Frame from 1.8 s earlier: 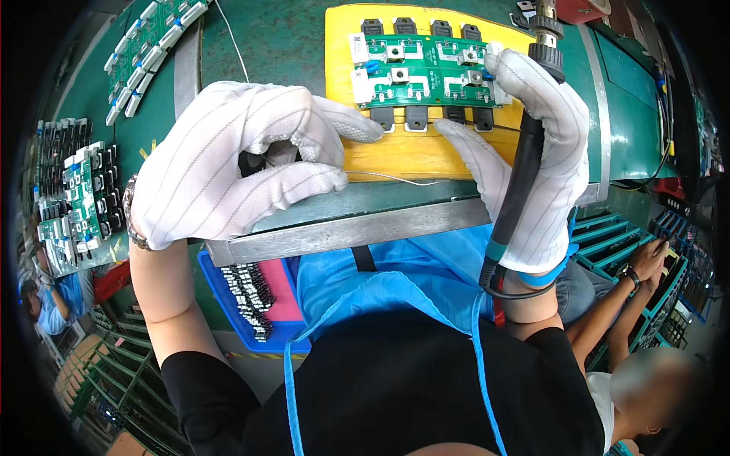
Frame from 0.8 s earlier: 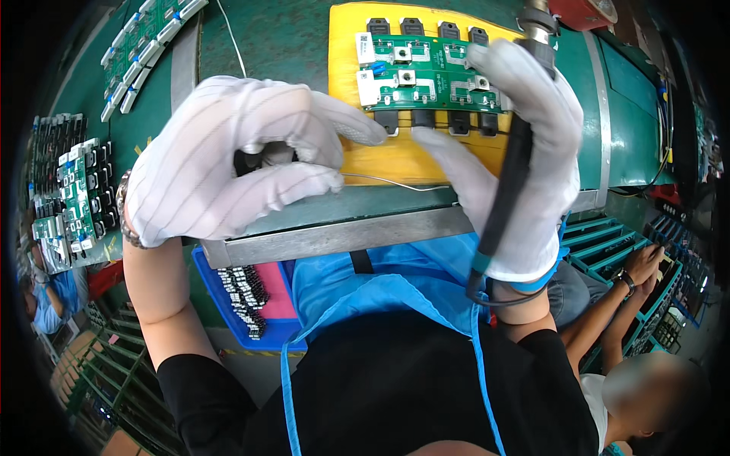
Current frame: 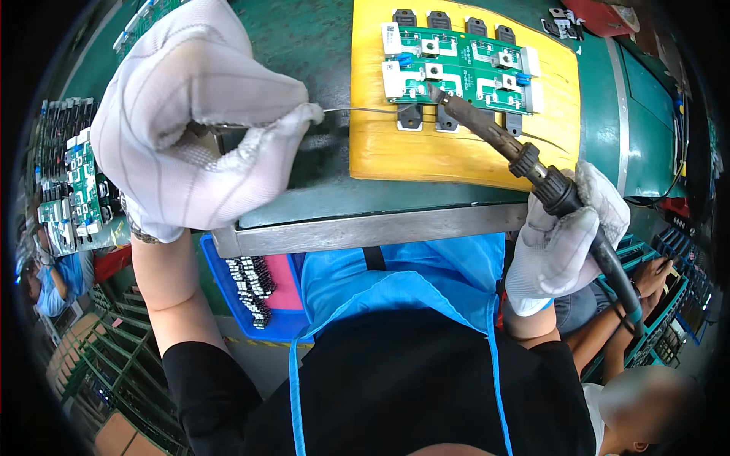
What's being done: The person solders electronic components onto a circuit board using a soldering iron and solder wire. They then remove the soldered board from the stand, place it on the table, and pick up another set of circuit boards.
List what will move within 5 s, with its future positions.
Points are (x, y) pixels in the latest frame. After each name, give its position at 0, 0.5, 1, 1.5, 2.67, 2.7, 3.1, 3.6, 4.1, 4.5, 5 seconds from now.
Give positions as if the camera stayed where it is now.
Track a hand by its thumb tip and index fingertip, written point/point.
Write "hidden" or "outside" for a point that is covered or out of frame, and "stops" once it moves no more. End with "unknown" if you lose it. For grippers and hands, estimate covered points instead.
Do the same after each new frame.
soldering iron: (559, 196) (527, 197) (525, 195) (525, 195) (525, 200) (525, 199) (535, 198) (530, 195) (552, 203) stops
solder wire: (346, 109) (362, 121) (364, 129) (368, 130) (379, 118) (381, 118) (384, 111) (384, 82) (404, 97) (411, 103) (418, 104)
left hand: (286, 107)/(281, 90) (312, 134)/(307, 122) (305, 150)/(313, 143) (302, 152)/(318, 142) (337, 159)/(341, 128) (338, 160)/(341, 129) (334, 134)/(357, 121) (328, 111)/(347, 87) (339, 111)/(365, 81) (354, 118)/(387, 95) (363, 122)/(392, 90)
right hand: (576, 215)/(582, 172) (518, 236)/(543, 182) (518, 235)/(542, 180) (507, 245)/(534, 185) (524, 242)/(550, 189) (526, 245)/(552, 190) (536, 217)/(544, 202) (531, 211)/(540, 201) (554, 216)/(552, 195) (556, 222)/(555, 206) (556, 218)/(553, 206)

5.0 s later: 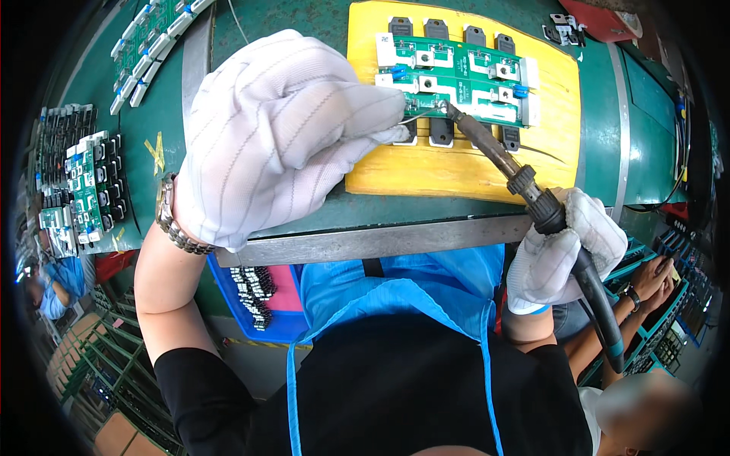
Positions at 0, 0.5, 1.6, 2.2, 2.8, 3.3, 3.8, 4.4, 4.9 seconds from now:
soldering iron: (547, 213) (565, 217) (556, 213) (574, 197) (555, 210) (683, 206) (625, 216) (570, 214) (568, 211)
solder wire: (414, 117) hidden (395, 85) (398, 86) (389, 84) (345, 49) (446, 10) (429, 97) (424, 107)
left hand: (360, 135)/(388, 103) (356, 96)/(373, 77) (336, 81)/(368, 58) (339, 78)/(358, 65) (344, 83)/(364, 61) (297, 65)/(304, 19) (429, 14)/(428, 0) (391, 80)/(395, 65) (363, 110)/(373, 102)
right hand: (551, 231)/(550, 217) (575, 231)/(564, 215) (559, 231)/(552, 218) (575, 200)/(588, 177) (560, 214)/(562, 185) (679, 171)/(695, 170) (658, 259)/(639, 183) (585, 248)/(580, 193) (573, 236)/(563, 196)

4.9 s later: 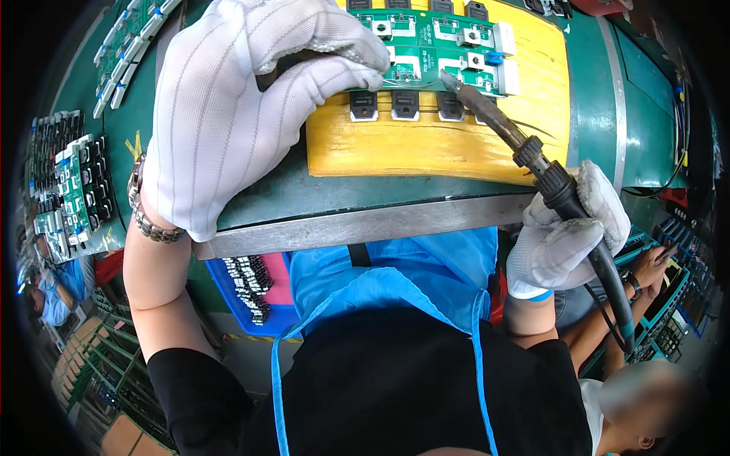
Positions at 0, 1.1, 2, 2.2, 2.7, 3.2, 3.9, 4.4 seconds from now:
soldering iron: (561, 192) (567, 198) (568, 198) (570, 198) (576, 211) (570, 210) (588, 225) (576, 237)
solder wire: (399, 84) (436, 84) (427, 49) (424, 42) (451, 75) (451, 79) (379, 19) (469, 87)
left hand: (335, 91)/(345, 82) (385, 72)/(410, 55) (382, 55)/(412, 28) (350, 41)/outside (389, 60)/(423, 37) (387, 79)/(419, 54) (421, 157)/(466, 144) (405, 75)/(425, 57)
right hand: (568, 218)/(556, 176) (581, 225)/(567, 188) (588, 225)/(576, 192) (588, 225)/(571, 191) (588, 243)/(574, 205) (579, 238)/(570, 203) (602, 263)/(607, 219) (588, 293)/(584, 246)

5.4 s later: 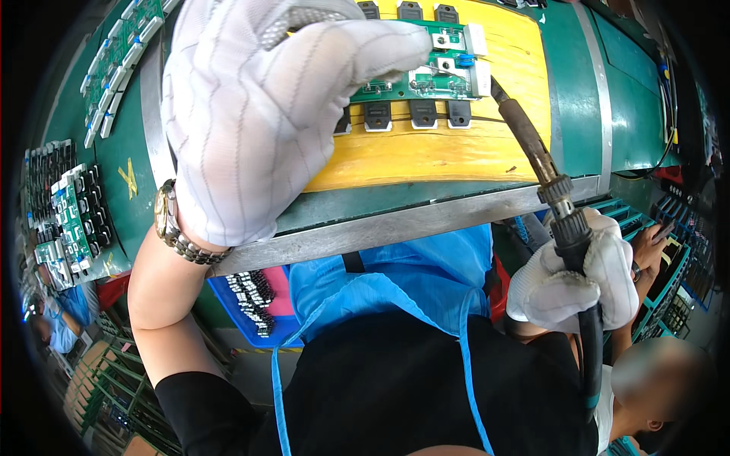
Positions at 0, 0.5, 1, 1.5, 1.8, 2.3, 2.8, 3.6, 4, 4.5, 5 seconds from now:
soldering iron: (571, 236) (542, 225) (548, 225) (587, 226) (608, 228) (623, 197) (578, 186) (668, 79) (655, 67) (638, 53) (638, 53)
solder wire: (445, 67) (443, 78) (448, 69) outside (110, 21) outside outside stops
green circuit board with black transistors: (404, 75) (404, 75) (404, 75) (404, 75) (404, 75) (404, 75) (404, 75) (405, 62) (400, 70) (569, 69) (577, 57)
left hand: (363, 66)/(417, 41) (336, 83)/(389, 61) (342, 65)/(412, 46) (301, 13)/outside (282, 18)/outside outside (354, 124)/outside (339, 130)/outside (323, 114)/(310, 37) (429, 119)/outside (439, 120)/outside
right hand: (577, 303)/(579, 252) (517, 259)/(542, 212) (539, 270)/(552, 225) (587, 274)/(582, 238) (620, 267)/(616, 222) (649, 207)/(649, 169) (591, 182)/(594, 160) (680, 93)/(671, 69) (641, 53)/(627, 36) (565, 132)/(516, 115) (540, 155)/(496, 142)

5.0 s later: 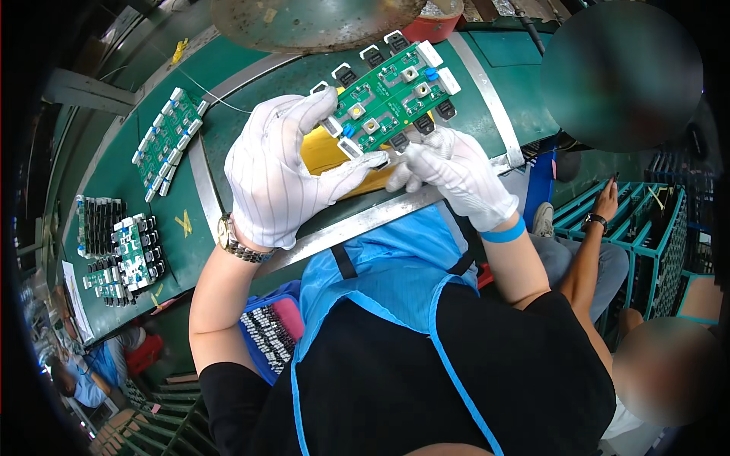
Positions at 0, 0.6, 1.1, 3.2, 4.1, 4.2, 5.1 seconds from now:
green circuit board with black transistors: (386, 100) (338, 92) (321, 92) (132, 250) (140, 249) stops
panel of green circuit boards: (168, 142) (168, 142) (168, 142) (168, 142) (169, 133) (168, 126) (356, 132)
left hand: (353, 156)/(333, 93) (316, 138)/(293, 90) (294, 133)/(286, 101) (135, 273)/(107, 262) (184, 167)/(175, 148) (171, 158)/(170, 144) (295, 154)/(289, 119)
right hand: (405, 153)/(394, 158) (356, 157)/(345, 166) (332, 152)/(346, 165) (445, 108)/(432, 103) (440, 113)/(427, 112) (441, 115)/(430, 112) (427, 98)/(414, 89)

